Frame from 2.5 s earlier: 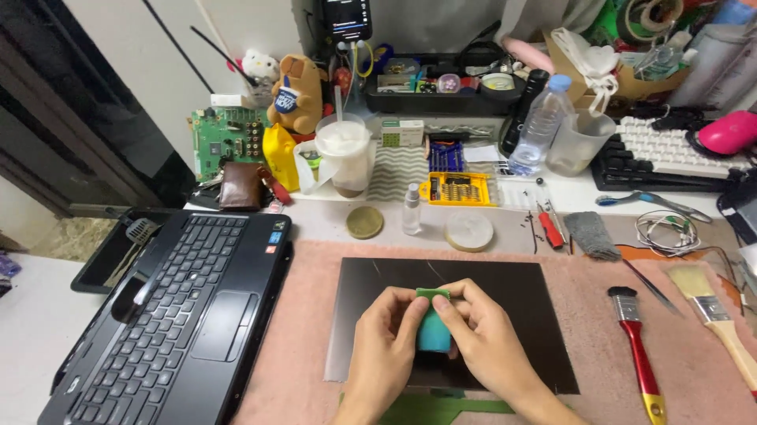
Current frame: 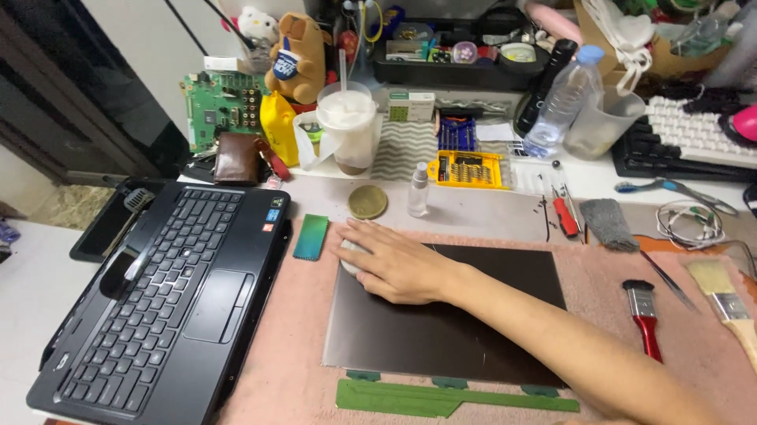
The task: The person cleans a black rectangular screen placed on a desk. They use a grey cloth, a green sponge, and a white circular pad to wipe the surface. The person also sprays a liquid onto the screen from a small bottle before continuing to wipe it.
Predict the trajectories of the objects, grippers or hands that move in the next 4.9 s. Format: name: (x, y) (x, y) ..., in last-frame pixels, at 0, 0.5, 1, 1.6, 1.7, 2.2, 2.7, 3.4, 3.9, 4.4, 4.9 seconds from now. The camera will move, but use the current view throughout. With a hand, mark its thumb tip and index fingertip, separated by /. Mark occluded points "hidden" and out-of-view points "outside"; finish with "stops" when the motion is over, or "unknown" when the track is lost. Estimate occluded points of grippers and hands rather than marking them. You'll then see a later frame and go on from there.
white circular pad: (361, 256) (358, 251) (356, 265) (349, 297) (350, 295) (352, 281) (354, 268) (360, 255) (367, 276) (367, 299) (388, 321)
right hand: (361, 277)/(336, 255) (357, 269)/(330, 244) (357, 288)/(333, 259) (349, 320)/(327, 294) (351, 326)/(329, 305) (346, 358)/(315, 338) (355, 293)/(343, 264) (358, 273)/(354, 257) (372, 297)/(360, 282) (375, 323)/(361, 309) (403, 350)/(393, 337)

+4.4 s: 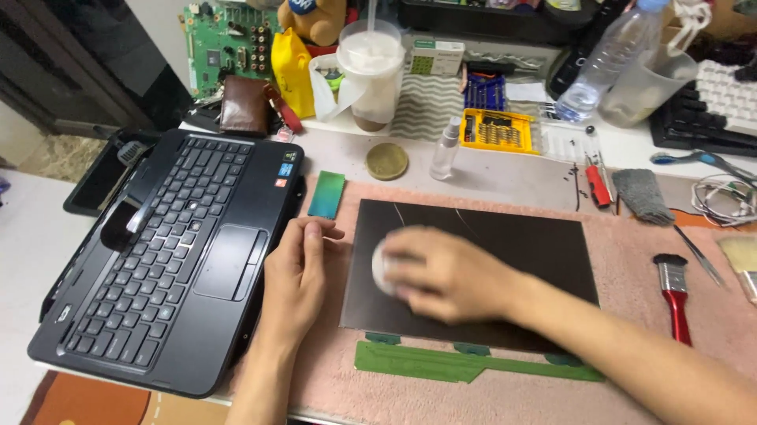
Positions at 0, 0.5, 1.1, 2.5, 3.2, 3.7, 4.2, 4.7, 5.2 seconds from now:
white circular pad: (397, 268) (424, 292) (432, 249) (470, 314) (476, 252) (479, 310) (503, 323) (525, 331) (533, 301)
left hand: (311, 227)/(334, 227) (356, 248)/(370, 234) (353, 224)/(370, 174) (350, 208)/(340, 225) (412, 313)/(402, 277) (422, 311)/(414, 274) (459, 375)/(443, 376) (437, 377)/(437, 360) (444, 377)/(441, 362)
right hand: (399, 293)/(383, 278) (429, 322)/(419, 308) (437, 273)/(424, 259) (471, 345)/(465, 335) (476, 275)/(470, 263) (482, 338)/(474, 321) (506, 354)/(495, 341) (528, 367)/(516, 352) (528, 332)/(521, 315)

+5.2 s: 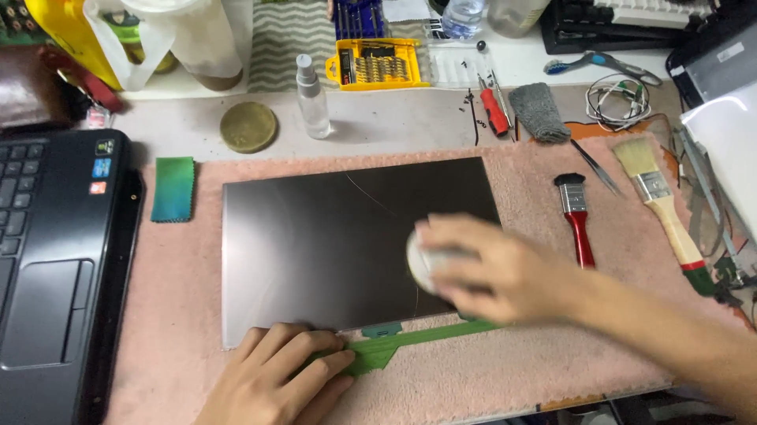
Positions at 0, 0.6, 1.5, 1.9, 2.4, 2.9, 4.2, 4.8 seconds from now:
white circular pad: (439, 259) (487, 277) (248, 211) (249, 207) (456, 188) (216, 245) (358, 235) (245, 284)
left hand: (353, 371)/(348, 356) (356, 364)/(349, 353) (349, 352)/(362, 327) (358, 350)/(352, 347) (364, 368)/(351, 359) (362, 364)/(347, 358) (342, 376)/(347, 358) (351, 372)/(344, 361)
right hand: (438, 292)/(429, 277) (484, 312)/(473, 298) (256, 236)/(224, 201) (259, 229)/(230, 194) (463, 210)/(439, 167) (230, 261)/(189, 228) (369, 252)/(332, 213) (268, 300)/(219, 274)

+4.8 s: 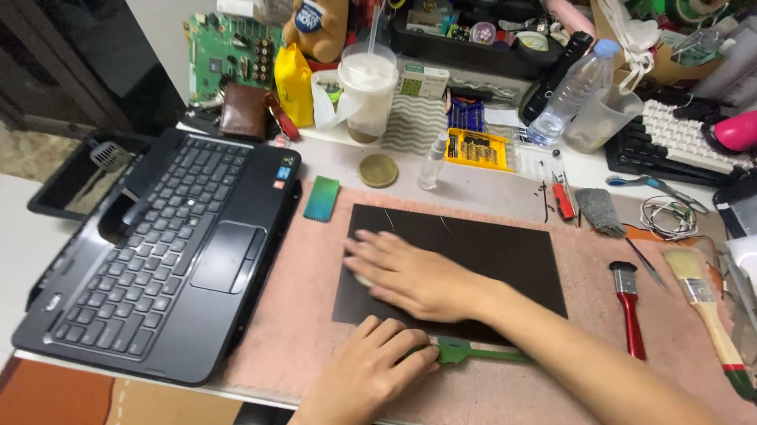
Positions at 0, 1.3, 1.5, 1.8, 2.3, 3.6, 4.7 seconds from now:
black LCD panel with green circuit strip: (451, 279) (451, 279) (451, 279) (451, 279) (451, 279) (486, 190) (463, 296)
white circular pad: (371, 270) (343, 297) (364, 304) (483, 309) (593, 323) (693, 340) (693, 340)
left hand: (436, 358)/(434, 347) (420, 364)/(417, 373) (423, 369)/(425, 370) (413, 373)/(427, 363) (433, 347)/(433, 336) (495, 133)/(480, 126) (455, 214)/(452, 203)
right hand: (374, 292)/(345, 262) (354, 308)/(317, 294) (381, 321)/(343, 312) (502, 329)/(459, 310) (583, 347)/(569, 311) (613, 216)/(603, 207) (584, 293)/(571, 298)

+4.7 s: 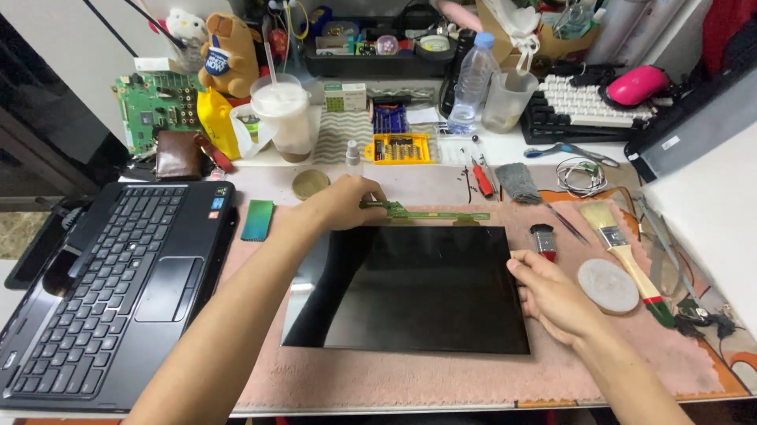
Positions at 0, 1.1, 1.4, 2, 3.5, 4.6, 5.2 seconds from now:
black LCD panel with green circuit strip: (405, 286) (402, 285) (398, 286) (397, 284) (388, 282) stops
small clear spray bottle: (354, 164) (354, 164) (354, 164) (354, 164) (392, 223) (394, 258) (391, 255)
left hand: (384, 212)/(383, 202) (309, 292)/(310, 268) (319, 299)/(311, 270) (321, 304)/(312, 275) (282, 257)/(288, 258) (282, 258)/(290, 257) (277, 258)/(283, 260)
right hand: (508, 261)/(499, 268) (480, 269)/(480, 246) (483, 271)/(482, 243) (481, 272)/(481, 243) (391, 221)/(409, 182) (388, 250)/(382, 205) (381, 232)/(367, 211)

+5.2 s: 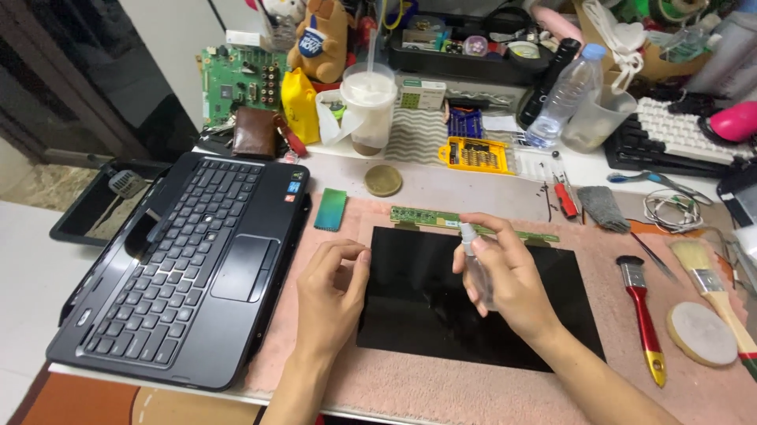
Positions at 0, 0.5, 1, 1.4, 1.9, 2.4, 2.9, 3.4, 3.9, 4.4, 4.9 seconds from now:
folded green and blue cloth: (330, 209) (330, 209) (330, 209) (330, 209) (330, 209) (330, 209) (330, 209) (330, 209) (327, 205) (343, 199) (456, 287)
small clear spray bottle: (478, 269) (452, 247) (542, 265) (622, 282) (598, 334) (469, 252) (510, 169) (497, 181) stops
left hand: (361, 256)/(367, 258) (344, 247)/(349, 232) (324, 250)/(334, 233) (319, 249)/(328, 233) (320, 250)/(329, 235) (333, 264)/(354, 224) (339, 254)/(347, 253) (344, 262)/(350, 264) (308, 212)/(315, 204) (335, 200)/(332, 209) (459, 309)/(434, 275)
right hand: (475, 244)/(459, 219) (445, 244)/(429, 228) (536, 263)/(525, 248) (613, 278)/(598, 259) (590, 342)/(573, 306) (461, 254)/(446, 230) (508, 159)/(509, 150) (547, 196)/(548, 179) (562, 242)/(552, 232) (537, 272)/(522, 261) (471, 329)/(484, 287)

